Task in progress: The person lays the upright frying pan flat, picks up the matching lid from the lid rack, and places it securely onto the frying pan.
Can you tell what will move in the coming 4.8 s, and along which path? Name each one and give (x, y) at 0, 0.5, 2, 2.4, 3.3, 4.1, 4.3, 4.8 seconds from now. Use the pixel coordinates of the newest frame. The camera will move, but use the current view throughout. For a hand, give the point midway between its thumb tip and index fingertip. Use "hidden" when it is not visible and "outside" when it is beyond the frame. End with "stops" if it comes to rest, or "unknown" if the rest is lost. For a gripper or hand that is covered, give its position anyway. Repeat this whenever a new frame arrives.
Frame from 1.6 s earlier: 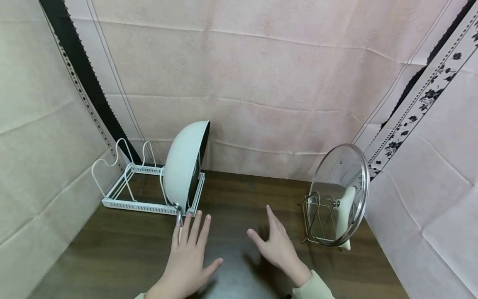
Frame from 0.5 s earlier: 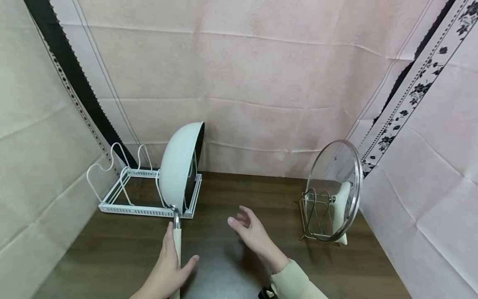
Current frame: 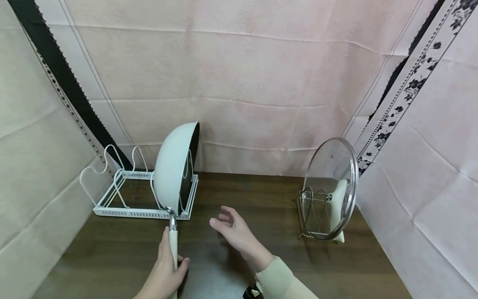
white frying pan with dark interior: (176, 170) (175, 169) (176, 169) (176, 170) (176, 170) (168, 153) (168, 151) (173, 142)
left hand: (175, 243) (173, 243) (179, 252) (178, 252) (177, 251) (177, 246) (177, 245) (180, 242)
right hand: (215, 213) (198, 213) (167, 221) (165, 220) (164, 221) (160, 217) stops

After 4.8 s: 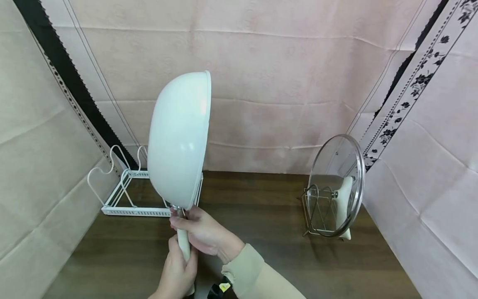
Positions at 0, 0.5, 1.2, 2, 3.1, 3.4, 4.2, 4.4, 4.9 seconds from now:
white frying pan with dark interior: (179, 141) (203, 144) (224, 150) (241, 159) (231, 159) (232, 161) (238, 170) (239, 170) (247, 171)
left hand: (187, 240) (202, 239) (218, 239) (220, 243) (228, 252) (229, 254) (230, 257) (231, 256) (232, 252)
right hand: (169, 215) (185, 218) (203, 214) (211, 215) (215, 212) (215, 214) (219, 216) (221, 215) (225, 214)

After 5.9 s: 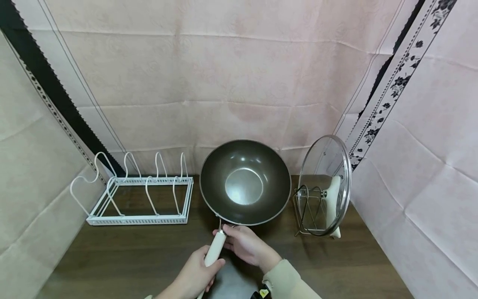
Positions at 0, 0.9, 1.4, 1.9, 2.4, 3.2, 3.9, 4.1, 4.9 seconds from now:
white frying pan with dark interior: (245, 184) (239, 190) (239, 201) (236, 205) (236, 205) (238, 209) (240, 229) stops
left hand: (220, 258) (203, 266) (185, 273) (178, 275) (178, 266) (178, 249) (171, 259) (170, 258) (168, 242)
right hand: (219, 228) (268, 202) (275, 200) (272, 204) (273, 205) (275, 208) (282, 208) (283, 210) (285, 214)

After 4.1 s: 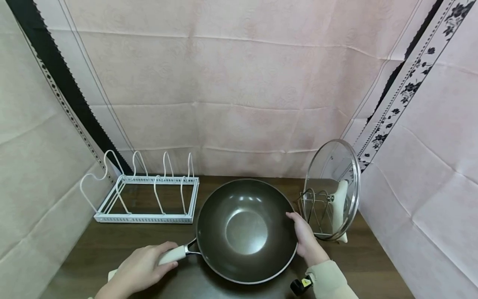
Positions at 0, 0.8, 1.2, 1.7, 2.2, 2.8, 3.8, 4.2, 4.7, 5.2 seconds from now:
left hand: (177, 257) (174, 241) (170, 231) (170, 224) (174, 224) (175, 224) (176, 220) (177, 216) (179, 214) (186, 214)
right hand: (289, 213) (291, 217) (281, 222) (281, 228) (281, 231) (282, 232) (281, 225) (288, 218) (307, 211) (360, 203)

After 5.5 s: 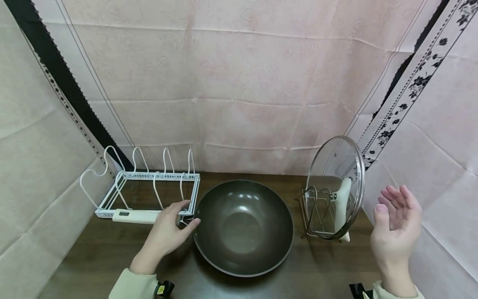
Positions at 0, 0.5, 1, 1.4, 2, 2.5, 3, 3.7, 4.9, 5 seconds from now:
left hand: (193, 210) (211, 209) (229, 207) (244, 208) (270, 207) (289, 208) (300, 209) (314, 204) (319, 215) (319, 214)
right hand: (388, 196) (379, 196) (366, 199) (361, 202) (358, 203) (350, 204) (348, 202) (342, 200) (342, 193) (342, 192)

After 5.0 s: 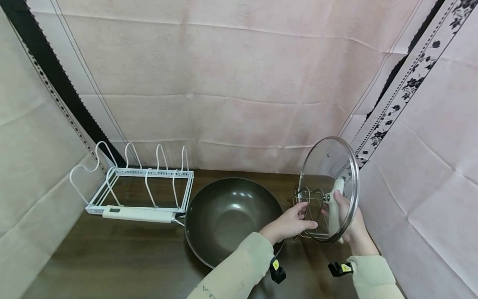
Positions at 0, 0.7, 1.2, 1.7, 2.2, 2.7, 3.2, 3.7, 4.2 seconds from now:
glass lid with white handle: (329, 189) (329, 190) (338, 186) (341, 184) (336, 180) (327, 181) (322, 181) (310, 184) (303, 185)
left hand: (312, 213) (305, 215) (305, 215) (305, 215) (291, 211) (262, 208) (233, 210) (210, 213) (188, 215)
right hand: (335, 191) (333, 192) (337, 190) (341, 187) (341, 185) (337, 182) (333, 180) (325, 180) (321, 178)

